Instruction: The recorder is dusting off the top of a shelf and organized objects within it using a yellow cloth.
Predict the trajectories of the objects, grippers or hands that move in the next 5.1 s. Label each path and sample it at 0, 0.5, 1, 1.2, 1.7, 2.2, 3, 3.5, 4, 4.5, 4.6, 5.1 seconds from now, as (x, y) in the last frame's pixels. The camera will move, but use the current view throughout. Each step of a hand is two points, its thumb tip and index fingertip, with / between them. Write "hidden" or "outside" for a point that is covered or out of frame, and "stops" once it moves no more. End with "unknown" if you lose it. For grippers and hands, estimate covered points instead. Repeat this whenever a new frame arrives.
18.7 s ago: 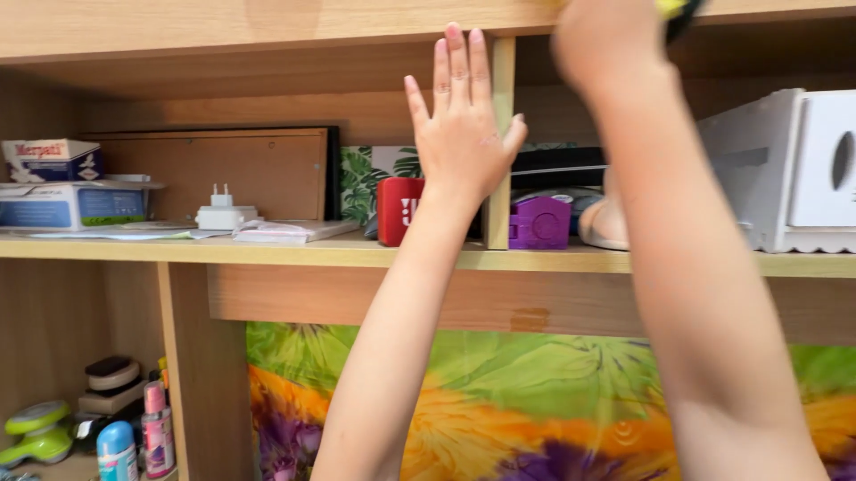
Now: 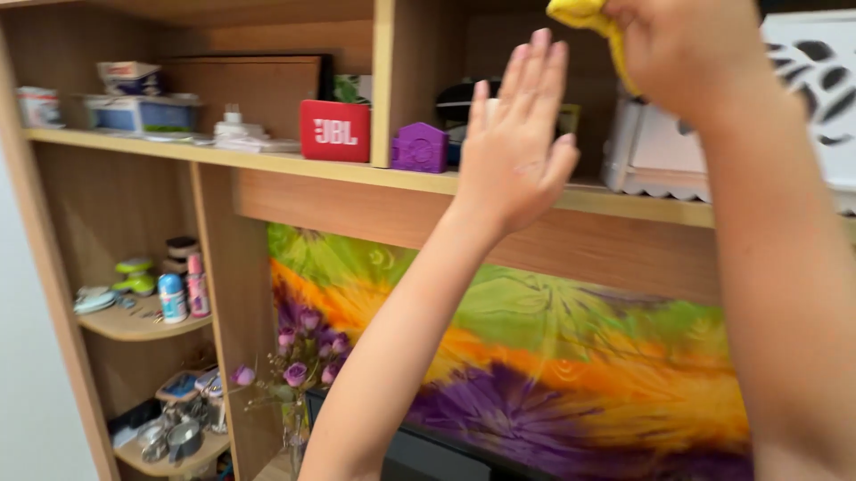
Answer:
yellow cloth with black trim: (595, 19) (668, 343) outside outside outside outside outside outside (783, 225) (685, 221) (744, 226) (654, 212)
left hand: (567, 143)/(556, 46) (542, 354)/(537, 276) (618, 400)/(620, 319) (672, 415)/(672, 326) (736, 424)/(725, 332) (730, 406)/(716, 318) (714, 394)/(690, 310) (671, 367)/(644, 289) (606, 357)/(577, 276) (507, 325)/(490, 261) (496, 322)/(480, 261) (483, 321)/(465, 260)
right hand: (644, 13)/(632, 14) (673, 388)/(655, 339) outside outside outside outside outside outside (747, 261)/(752, 206) (657, 251)/(659, 201) (694, 250)/(704, 201) (624, 243)/(623, 194)

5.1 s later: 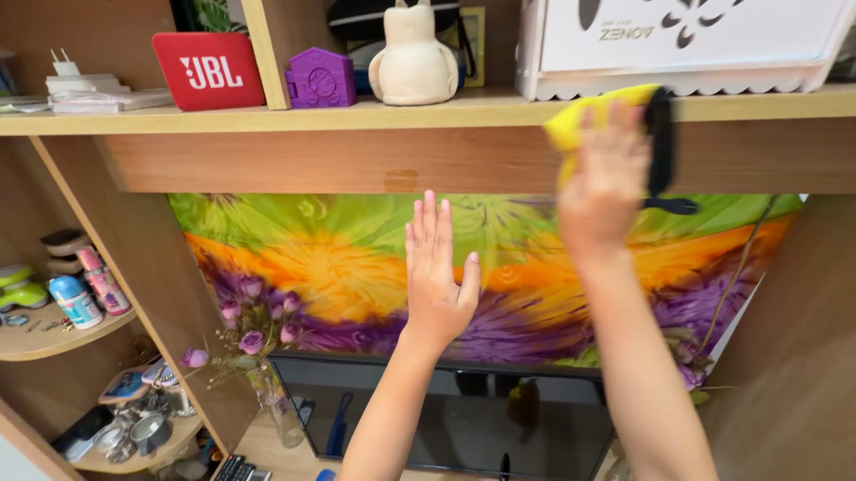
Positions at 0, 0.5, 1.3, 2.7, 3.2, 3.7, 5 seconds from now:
yellow cloth with black trim: (611, 123) (531, 121) (435, 136) outside (353, 139) (337, 176) (183, 147)
left hand: (470, 256)/(444, 203) (451, 247)/(424, 198) (379, 228)/(344, 183) (252, 170)/(213, 105) (264, 236)/(232, 185) (279, 249)/(251, 199) (98, 242)/(61, 200)
right hand: (584, 157)/(582, 109) (513, 154)/(505, 111) (420, 164)/(407, 127) outside (338, 163)/(322, 127) (332, 206)/(306, 169) (180, 166)/(155, 131)

